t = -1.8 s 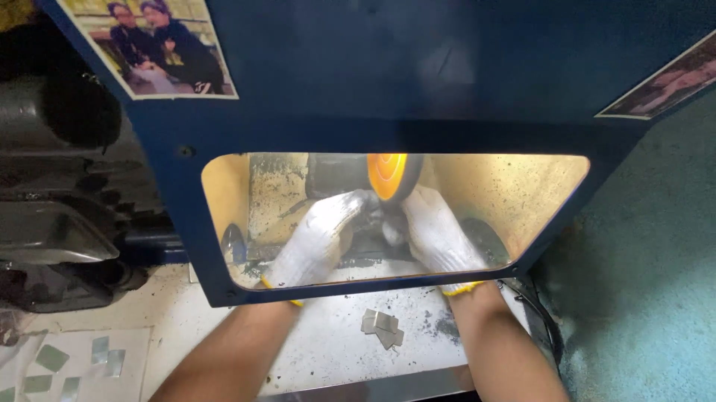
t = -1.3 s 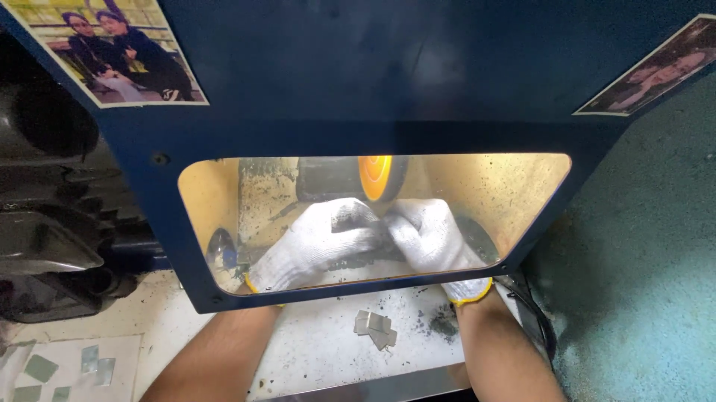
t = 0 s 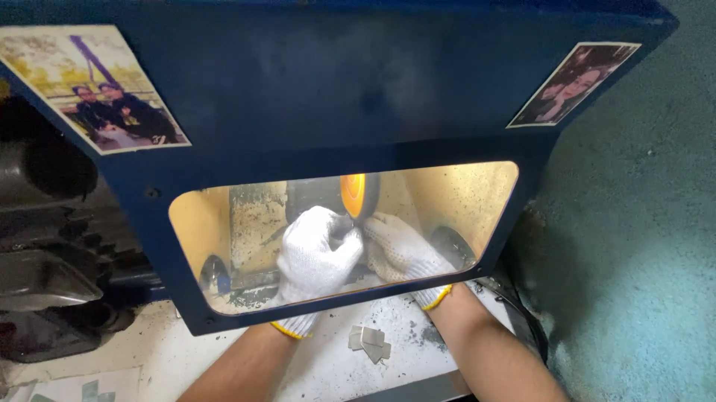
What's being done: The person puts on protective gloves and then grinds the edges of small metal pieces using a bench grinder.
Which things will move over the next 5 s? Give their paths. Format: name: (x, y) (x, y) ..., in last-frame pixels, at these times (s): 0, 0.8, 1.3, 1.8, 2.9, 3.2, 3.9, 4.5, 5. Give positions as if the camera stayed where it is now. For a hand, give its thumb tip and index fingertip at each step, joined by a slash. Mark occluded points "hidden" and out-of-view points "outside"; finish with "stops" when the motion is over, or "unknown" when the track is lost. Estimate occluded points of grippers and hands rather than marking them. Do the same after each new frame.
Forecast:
small thin metal plate: (357, 224) (360, 228) (365, 242) (361, 228) (358, 225) (356, 225) (360, 228) (368, 245) (362, 233)
left hand: (352, 227)/(346, 232) (355, 237)/(354, 233) (360, 246)/(361, 234) (364, 234)/(362, 220) (353, 232)/(353, 223) (346, 224)/(346, 215) (350, 233)/(348, 231) (357, 245)/(363, 230) (359, 235)/(358, 224)
right hand: (347, 210)/(353, 204) (350, 224)/(341, 214) (360, 254)/(363, 234) (347, 237)/(364, 233) (357, 222)/(363, 215) (345, 216)/(352, 210) (352, 224)/(353, 218) (358, 237)/(354, 222) (354, 245)/(362, 229)

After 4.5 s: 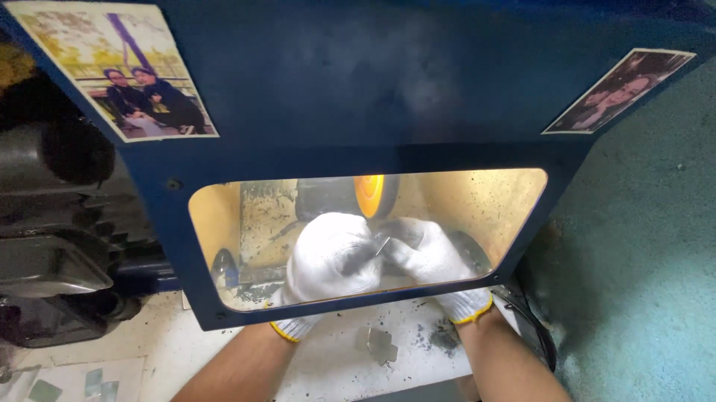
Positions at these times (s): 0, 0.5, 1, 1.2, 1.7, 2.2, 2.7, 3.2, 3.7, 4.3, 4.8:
small thin metal plate: (381, 246) (374, 233) (370, 225) (371, 227) (370, 224) (374, 225) (374, 233) (374, 242) (373, 251) (372, 228) (369, 222)
left hand: (370, 246)/(376, 231) (371, 235)/(371, 224) (367, 218)/(359, 205) (364, 230)/(367, 227) (361, 227)/(357, 231) (364, 226)/(364, 222) (364, 227)/(367, 222) (366, 232)/(371, 228) (369, 254)/(372, 235) (365, 227)/(365, 216) (364, 227)/(372, 211)
right hand: (372, 237)/(367, 221) (367, 245)/(375, 229) (365, 229)/(380, 224) (362, 238)/(374, 229) (357, 218)/(362, 203) (367, 215)/(368, 204) (369, 218)/(362, 207) (375, 221)/(365, 208) (356, 241)/(353, 219) (362, 235)/(379, 230) (358, 224)/(384, 228)

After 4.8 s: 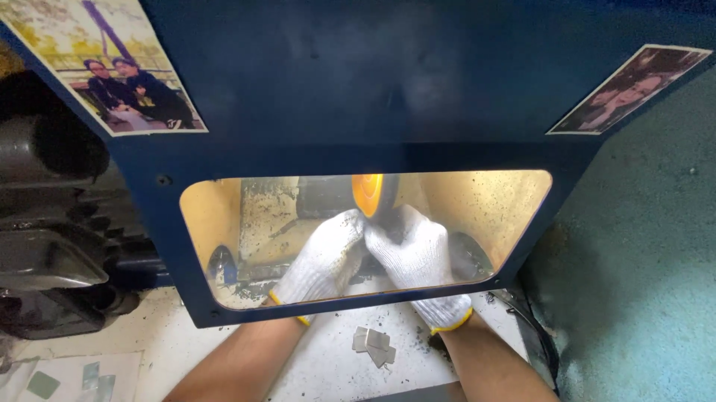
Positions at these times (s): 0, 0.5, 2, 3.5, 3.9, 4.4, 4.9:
small thin metal plate: (368, 223) (370, 225) (373, 227) (373, 226) (375, 242) (367, 229) (382, 251)
left hand: (363, 228)/(372, 212) (364, 230)/(365, 224) (365, 228)/(362, 229) (362, 224)/(362, 217) (377, 248)/(378, 226) (366, 231)/(359, 231) (380, 266)/(391, 257)
right hand: (356, 225)/(383, 229) (363, 229)/(372, 223) (360, 221)/(359, 215) (367, 220)/(374, 208) (372, 237)/(372, 229) (362, 227)/(357, 217) (372, 246)/(366, 239)

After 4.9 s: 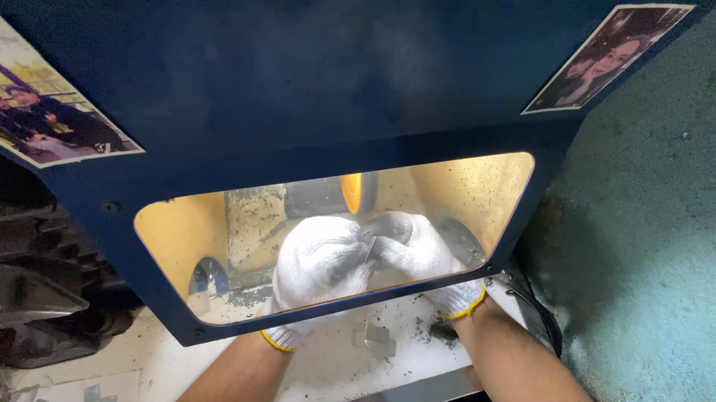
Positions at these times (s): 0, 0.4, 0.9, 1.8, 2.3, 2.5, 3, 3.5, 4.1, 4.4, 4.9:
small thin metal plate: (370, 248) (369, 238) (361, 224) (373, 245) (366, 247) (364, 234) (355, 217) (361, 240) (360, 232) (361, 226) (362, 222)
left hand: (370, 263)/(380, 253) (363, 263)/(375, 249) (356, 227)/(356, 223) (357, 236)/(361, 226) (364, 241)/(370, 224) (359, 235)/(360, 223) (354, 217)/(352, 205) (360, 240)/(366, 232) (354, 238)/(358, 221) (357, 246)/(359, 231) (352, 229)/(355, 216)
right hand: (359, 244)/(353, 236) (357, 233)/(346, 223) (356, 209)/(350, 198) (357, 244)/(351, 231) (368, 245)/(360, 228) (356, 251)/(361, 232) (346, 226)/(367, 219) (359, 261)/(364, 235) (353, 244)/(361, 219) (347, 225)/(357, 202) (346, 206)/(354, 200)

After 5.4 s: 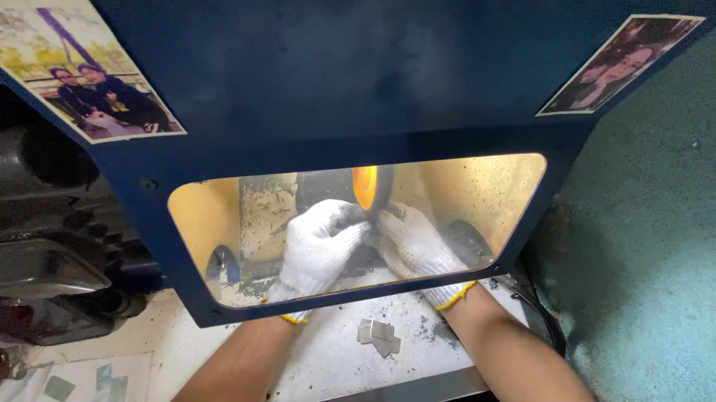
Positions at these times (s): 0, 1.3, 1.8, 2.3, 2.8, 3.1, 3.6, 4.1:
small thin metal plate: (373, 221) (367, 215) (372, 217) (373, 216) (371, 214) (381, 251) (381, 254) (373, 216)
left hand: (369, 227)/(367, 214) (371, 212)/(365, 202) (367, 224)/(368, 213) (361, 218)/(364, 212) (359, 219)/(363, 209) (369, 229)/(365, 232) (377, 235)/(360, 250) (363, 216)/(365, 213)
right hand: (368, 209)/(369, 201) (362, 222)/(376, 213) (363, 224)/(373, 211) (362, 211)/(368, 193) (366, 212)/(370, 200) (371, 245)/(374, 232) (364, 254)/(365, 236) (364, 206)/(363, 195)

